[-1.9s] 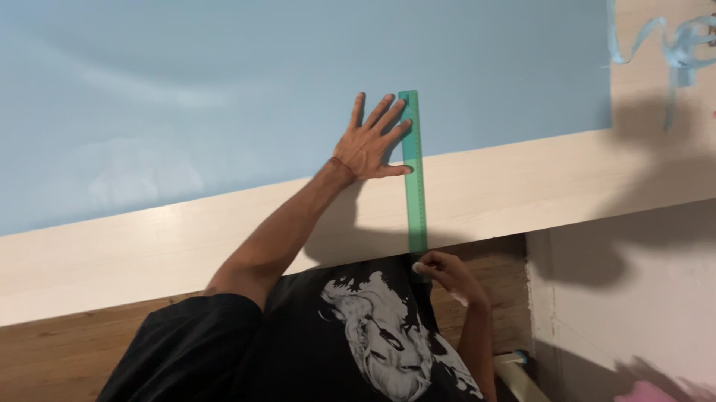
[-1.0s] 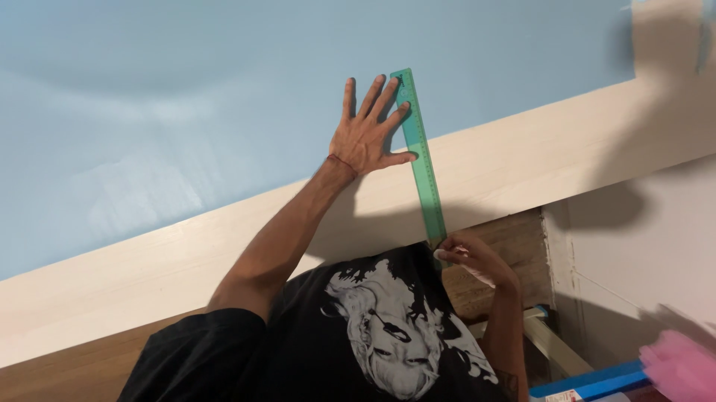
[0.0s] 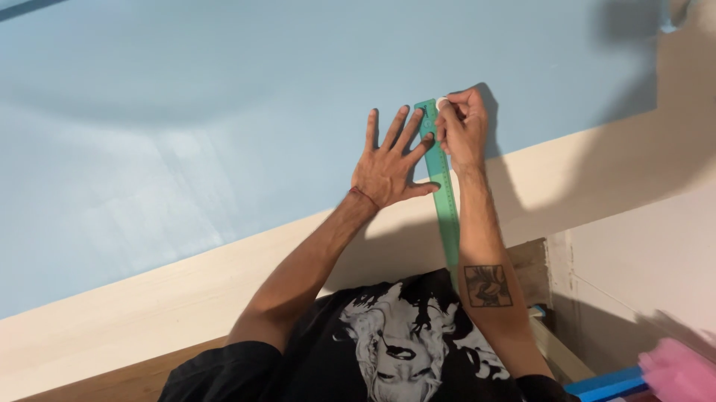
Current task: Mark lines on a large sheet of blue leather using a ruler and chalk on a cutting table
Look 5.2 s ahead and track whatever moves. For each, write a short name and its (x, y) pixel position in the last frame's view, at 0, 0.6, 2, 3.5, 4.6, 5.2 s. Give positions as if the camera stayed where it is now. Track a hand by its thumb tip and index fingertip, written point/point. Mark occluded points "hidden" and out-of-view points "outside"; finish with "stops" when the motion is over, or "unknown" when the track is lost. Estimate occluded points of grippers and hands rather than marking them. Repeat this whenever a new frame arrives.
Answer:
green plastic ruler: (442, 197) (442, 196) (446, 204) (388, 225) (359, 226) (353, 229)
white tailor's chalk: (443, 104) (447, 103) (501, 154) (410, 297) (376, 292) (415, 279)
left hand: (441, 190)/(434, 135) (442, 190)/(433, 135) (439, 191)/(434, 138) (379, 211)/(363, 169) (351, 219)/(337, 175) (349, 218)/(336, 174)
right hand: (445, 100)/(449, 98) (453, 99)/(454, 97) (508, 159)/(510, 155) (411, 300)/(409, 295) (374, 292)/(377, 290) (418, 288)/(419, 276)

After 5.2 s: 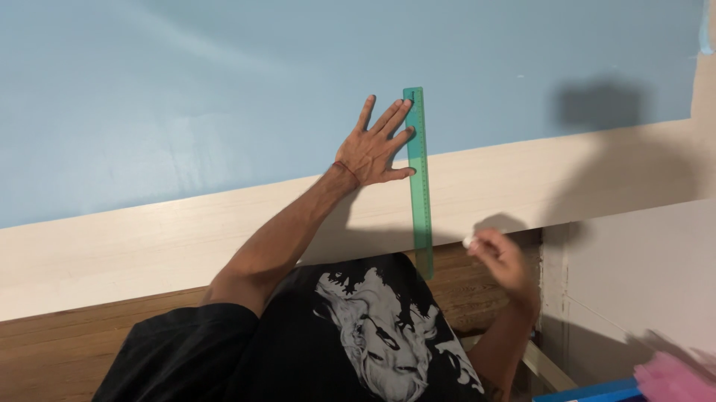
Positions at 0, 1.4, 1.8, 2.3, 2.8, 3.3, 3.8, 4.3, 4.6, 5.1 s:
green plastic ruler: (420, 183) (418, 180) (418, 180) (419, 181) (419, 184) (420, 182) (394, 189) (325, 198) (310, 205) (311, 203)
white tailor's chalk: (469, 241) (430, 95) (430, 96) (430, 95) (486, 119) (426, 268) (407, 268) (334, 284) (320, 290) (341, 286)
left hand: (418, 172)/(412, 128) (416, 170)/(412, 129) (416, 171)/(413, 130) (415, 172)/(414, 131) (416, 174)/(413, 132) (416, 173)/(412, 128) (384, 177)/(380, 129) (318, 190)/(318, 142) (300, 199)/(308, 153) (305, 197)/(304, 153)
right hand: (473, 248)/(472, 239) (434, 93)/(439, 92) (438, 94)/(441, 92) (438, 95)/(440, 92) (493, 119)/(498, 115) (427, 266)/(424, 264) (408, 266)/(405, 266) (333, 284)/(333, 279) (317, 290)/(318, 285) (340, 285)/(342, 279)

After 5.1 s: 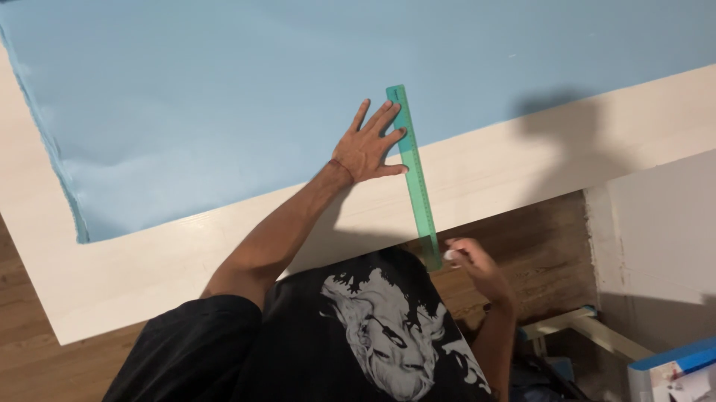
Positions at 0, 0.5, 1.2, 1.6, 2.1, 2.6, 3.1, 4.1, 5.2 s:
green plastic ruler: (415, 178) (415, 182) (415, 179) (416, 178) (414, 178) (415, 178) (416, 179) (327, 203) (318, 205)
white tailor's chalk: (450, 256) (442, 137) (413, 93) (411, 93) (414, 91) (433, 86) (440, 248) (343, 274) (374, 197)
left hand: (410, 172)/(404, 131) (412, 177)/(406, 135) (411, 174)/(405, 136) (410, 173)/(404, 136) (410, 173)/(404, 136) (410, 173)/(405, 136) (407, 171)/(401, 131) (322, 189)/(312, 151) (315, 192)/(308, 157)
right hand: (451, 253)/(447, 250) (445, 135)/(456, 131) (417, 90)/(419, 88) (414, 89)/(416, 87) (420, 87)/(421, 85) (434, 83)/(442, 81) (440, 244)/(437, 249) (343, 275)/(341, 277) (379, 199)/(384, 201)

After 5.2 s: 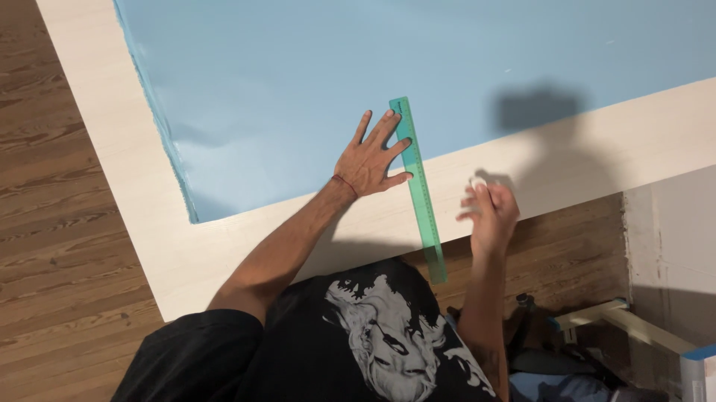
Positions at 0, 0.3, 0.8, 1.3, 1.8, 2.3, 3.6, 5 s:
green plastic ruler: (418, 190) (420, 191) (420, 189) (421, 191) (421, 191) (421, 191) (346, 211) (321, 222)
white tailor's chalk: (475, 182) (424, 115) (417, 100) (422, 99) (422, 98) hidden (364, 272) (349, 209)
left hand: (417, 177)/(409, 142) (416, 178)/(410, 142) (416, 177)/(409, 142) (416, 179)/(408, 146) (417, 178)/(409, 146) (415, 177)/(408, 145) (338, 192)/(331, 158) (315, 207)/(308, 169)
right hand: (483, 184)/(485, 187) (429, 111)/(434, 110) (420, 97)/(421, 98) (424, 95)/(426, 97) (424, 95)/(427, 96) (499, 164)/(502, 166) (364, 274)/(365, 269) (352, 214)/(359, 211)

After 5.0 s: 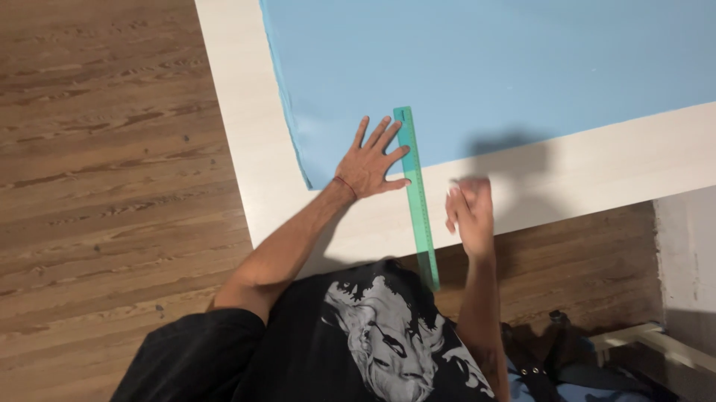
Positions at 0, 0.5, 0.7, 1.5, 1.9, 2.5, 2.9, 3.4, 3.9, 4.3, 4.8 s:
green plastic ruler: (417, 199) (418, 200) (418, 199) (420, 200) (418, 199) (420, 196) (404, 196) (341, 204) (336, 212) stops
white tailor's chalk: (453, 184) (418, 111) (419, 111) (419, 109) (420, 108) (456, 246) (420, 263) (358, 276) (354, 285) (363, 285) (340, 152)
left hand: (413, 184)/(408, 148) (416, 185)/(410, 149) (416, 184)/(409, 150) (415, 184)/(409, 151) (414, 184)/(409, 151) (413, 183)/(409, 147) (398, 182)/(390, 148) (333, 190)/(326, 155) (329, 200)/(323, 158) stops
right hand: (456, 189)/(462, 186) (421, 105)/(424, 107) (423, 107)/(426, 108) (423, 108)/(424, 107) (424, 105)/(427, 106) (461, 238)/(457, 236) (421, 260)/(418, 259) (356, 274)/(360, 279) (351, 283)/(355, 285) (361, 285)/(364, 284) (347, 149)/(353, 155)

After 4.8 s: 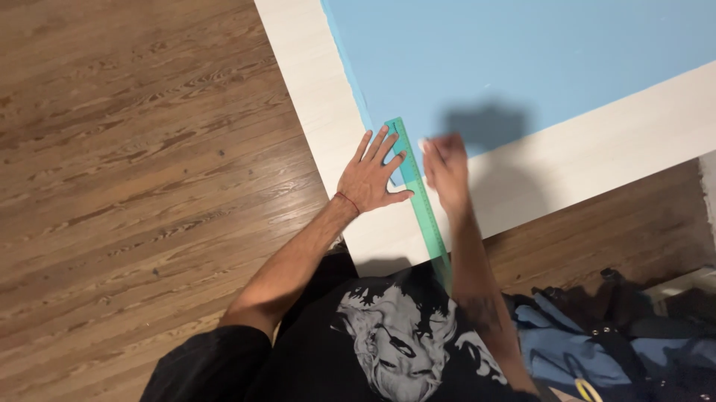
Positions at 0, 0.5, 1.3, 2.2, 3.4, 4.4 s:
green plastic ruler: (422, 207) (422, 207) (420, 205) (424, 207) (468, 196) (463, 113)
white tailor's chalk: (423, 145) (410, 122) (407, 120) (409, 119) (537, 241) (529, 111)
left hand: (416, 196)/(405, 154) (417, 197)/(407, 157) (416, 195)/(405, 156) (418, 196)/(407, 157) (436, 214)/(421, 169) (471, 159)/(444, 127)
right hand: (430, 141)/(437, 146) (417, 118)/(417, 120) (413, 115)/(417, 117) (414, 119)/(415, 117) (539, 241)/(535, 242) (526, 109)/(532, 111)

